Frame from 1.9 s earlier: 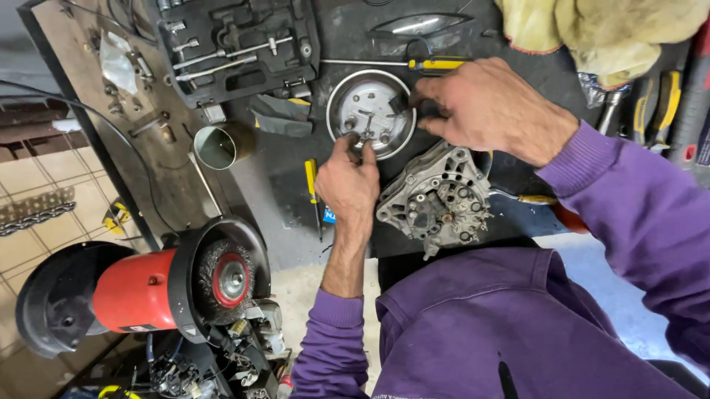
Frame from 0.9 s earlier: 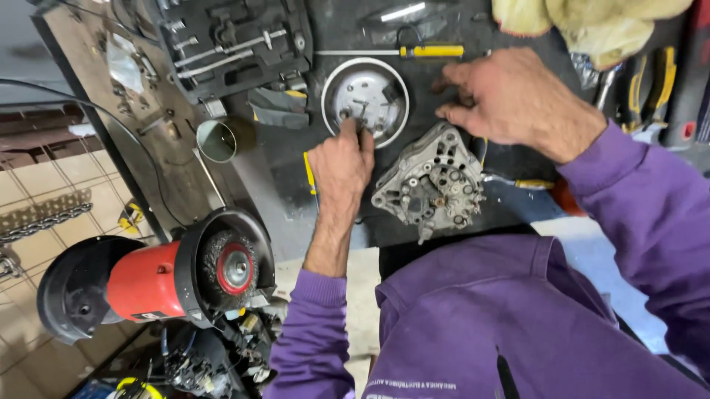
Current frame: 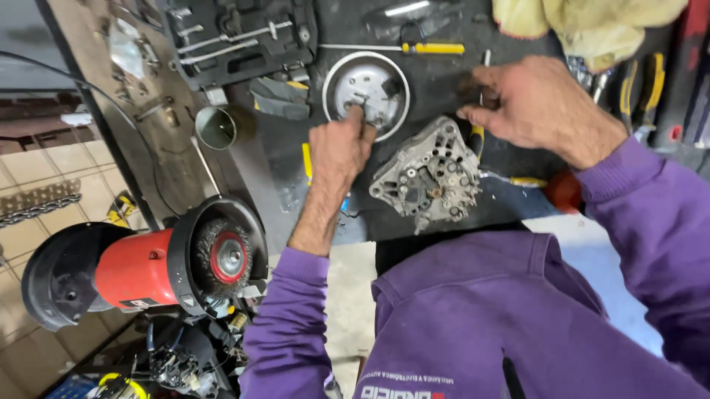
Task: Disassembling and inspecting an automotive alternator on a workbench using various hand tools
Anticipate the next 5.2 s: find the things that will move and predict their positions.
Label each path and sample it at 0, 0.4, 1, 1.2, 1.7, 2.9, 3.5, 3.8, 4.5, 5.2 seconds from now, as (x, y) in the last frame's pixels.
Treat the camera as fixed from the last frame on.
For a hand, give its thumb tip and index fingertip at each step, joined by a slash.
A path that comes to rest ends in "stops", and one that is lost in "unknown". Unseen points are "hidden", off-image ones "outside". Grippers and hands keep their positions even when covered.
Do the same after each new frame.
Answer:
bunch of small metal screws: (365, 113) (369, 124) (410, 262) (402, 275) (381, 268) (362, 275) (309, 256) (313, 253) stops
left hand: (368, 129)/(355, 125) (370, 132)/(356, 137) (416, 268)/(412, 266) (412, 278)/(405, 281) (392, 271)/(406, 276) (371, 276)/(377, 264) (316, 268)/(332, 234) (313, 263)/(334, 231) (319, 260)/(335, 235) (332, 261)/(339, 239)
right hand: (466, 116)/(467, 83) (467, 122)/(464, 94) (431, 279)/(412, 236) (415, 294)/(399, 260) (394, 279)/(381, 264) (374, 270)/(383, 245) (370, 113)/(374, 92) (365, 112)/(365, 96) (368, 115)/(372, 92) (370, 183)/(380, 165)

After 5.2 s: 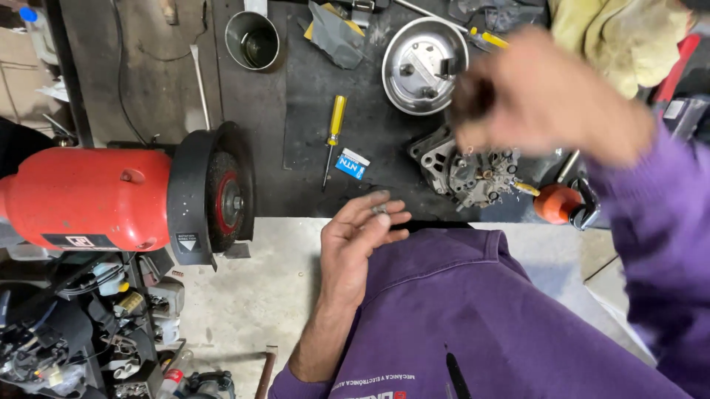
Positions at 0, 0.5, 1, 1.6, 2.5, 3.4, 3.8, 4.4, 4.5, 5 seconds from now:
bunch of small metal screws: (378, 209) (451, 255) (447, 235) (471, 238) (487, 237) (437, 234) (402, 228) (378, 222) (377, 219) (386, 227)
left hand: (387, 219)/(391, 198) (469, 266)/(469, 247) (467, 236)/(466, 229) (468, 232)/(481, 226) (447, 209)/(493, 222) (458, 238)/(463, 226) (418, 230)/(420, 218) (395, 218)/(392, 209) (395, 219)/(392, 210) (404, 226)/(400, 219)
right hand: (457, 143)/(471, 127) (476, 281)/(478, 275) (501, 262)/(493, 245) (503, 241)/(495, 226) (513, 243)/(502, 222) (519, 209)/(509, 189) (443, 84)/(446, 66) (440, 87)/(457, 68) (445, 85)/(458, 72) (436, 100)/(458, 74)

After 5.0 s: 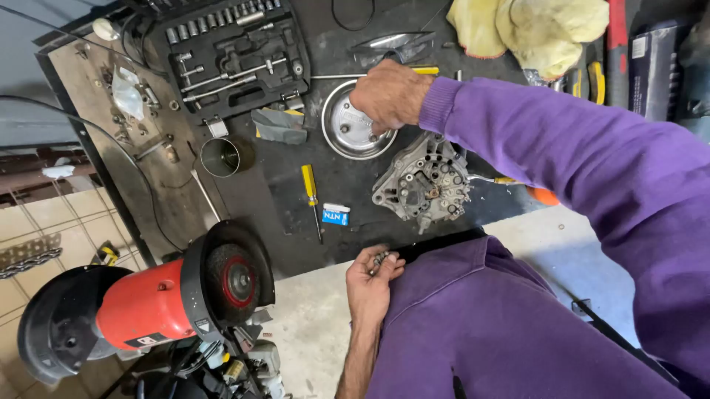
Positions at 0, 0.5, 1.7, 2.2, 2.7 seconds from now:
bunch of small metal screws: (378, 260) (383, 262) (368, 252) (380, 239) (383, 247)
thin metal screw: hidden hidden (498, 165) (498, 211) (442, 250)
left hand: (393, 255)/(390, 249) (399, 255)/(396, 249) (389, 244)/(381, 243) (392, 241)/(389, 228) (368, 256)/(388, 234)
right hand: (374, 141)/(384, 113) (380, 117)/(389, 97) (503, 176)/(499, 161) (497, 220)/(498, 208) (447, 255)/(444, 241)

